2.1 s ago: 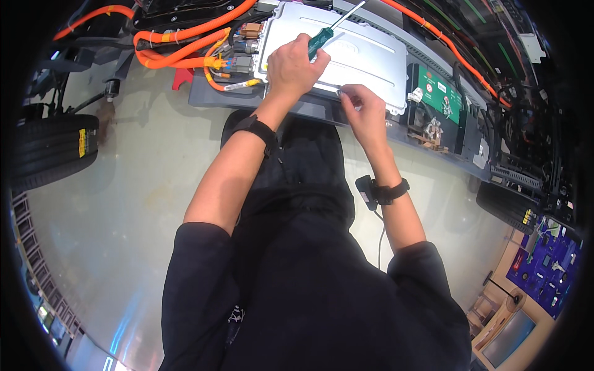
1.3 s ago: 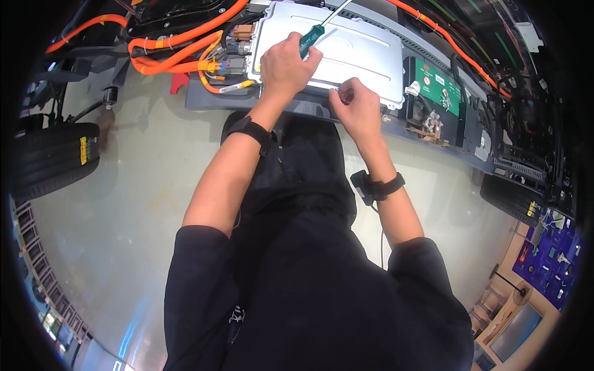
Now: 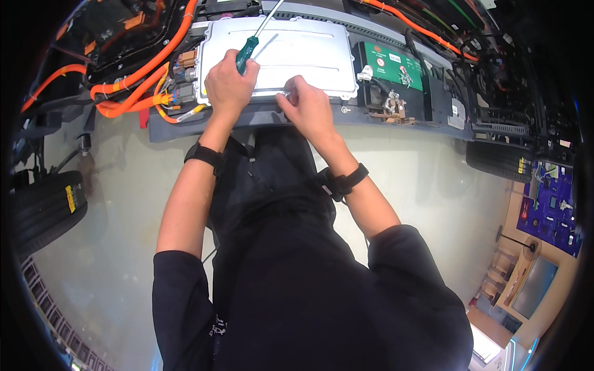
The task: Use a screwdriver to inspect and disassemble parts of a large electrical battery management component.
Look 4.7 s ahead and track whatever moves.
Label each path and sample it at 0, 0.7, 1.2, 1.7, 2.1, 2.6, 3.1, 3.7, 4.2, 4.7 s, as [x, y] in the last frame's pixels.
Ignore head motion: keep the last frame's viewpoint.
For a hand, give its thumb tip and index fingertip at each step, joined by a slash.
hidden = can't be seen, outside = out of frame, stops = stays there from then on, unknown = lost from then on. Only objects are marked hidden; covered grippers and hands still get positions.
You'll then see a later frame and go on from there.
green-handled screwdriver: [251, 43] [255, 42] [254, 42] [253, 42] [256, 42] [260, 42] [261, 42] hidden hidden [277, 48]
left hand: [251, 60]/[241, 59] [254, 60]/[244, 59] [253, 61]/[244, 59] [253, 60]/[244, 60] [254, 61]/[244, 60] [258, 60]/[247, 57] [259, 59]/[247, 57] [276, 67]/[268, 61] [282, 62]/[273, 57] [274, 64]/[261, 59]
right hand: [281, 97]/[292, 96] [284, 97]/[293, 96] [283, 97]/[292, 95] [284, 98]/[291, 95] [286, 97]/[292, 95] [287, 96]/[291, 92] [289, 94]/[291, 90] [291, 91]/[292, 87] [286, 95]/[291, 91] [296, 93]/[292, 84]

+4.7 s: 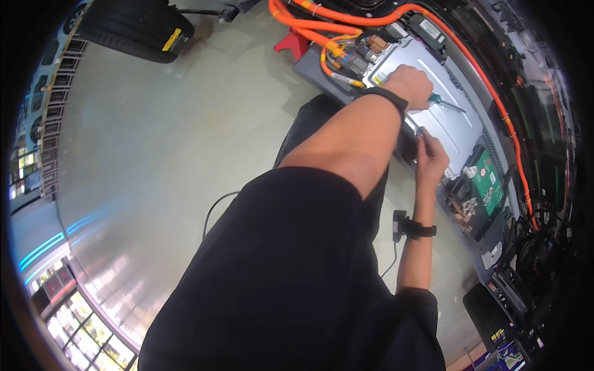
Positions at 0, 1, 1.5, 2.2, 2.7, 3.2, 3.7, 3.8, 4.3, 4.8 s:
green-handled screwdriver: [436, 99] [427, 65] stops
left hand: [426, 107]/[418, 95] [424, 79]/[412, 76] stops
right hand: [421, 140]/[424, 131] [416, 137]/[420, 137] [416, 136]/[420, 139] stops

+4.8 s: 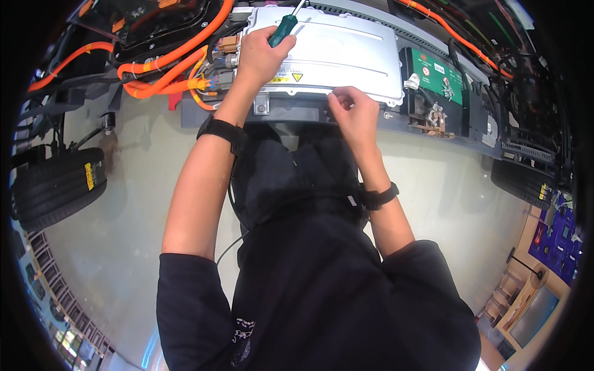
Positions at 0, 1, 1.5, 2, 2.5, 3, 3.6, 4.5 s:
green-handled screwdriver: [289, 22] [286, 22] [287, 21] [286, 22] [286, 21] [286, 22] [286, 22] [276, 23]
right hand: [332, 95]/[338, 97] [333, 97]/[338, 99] [330, 99]/[336, 97] [333, 98]/[336, 97] [332, 97]/[335, 95] [329, 94]/[334, 96] [334, 102]/[336, 93] [408, 86]/[407, 86]

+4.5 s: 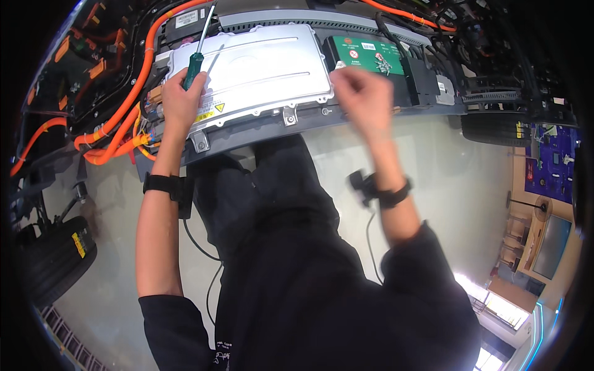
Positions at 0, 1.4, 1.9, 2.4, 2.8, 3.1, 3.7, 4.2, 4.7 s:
right hand: [335, 78]/[336, 77] [337, 100]/[336, 92] [302, 105]/[302, 100] stops

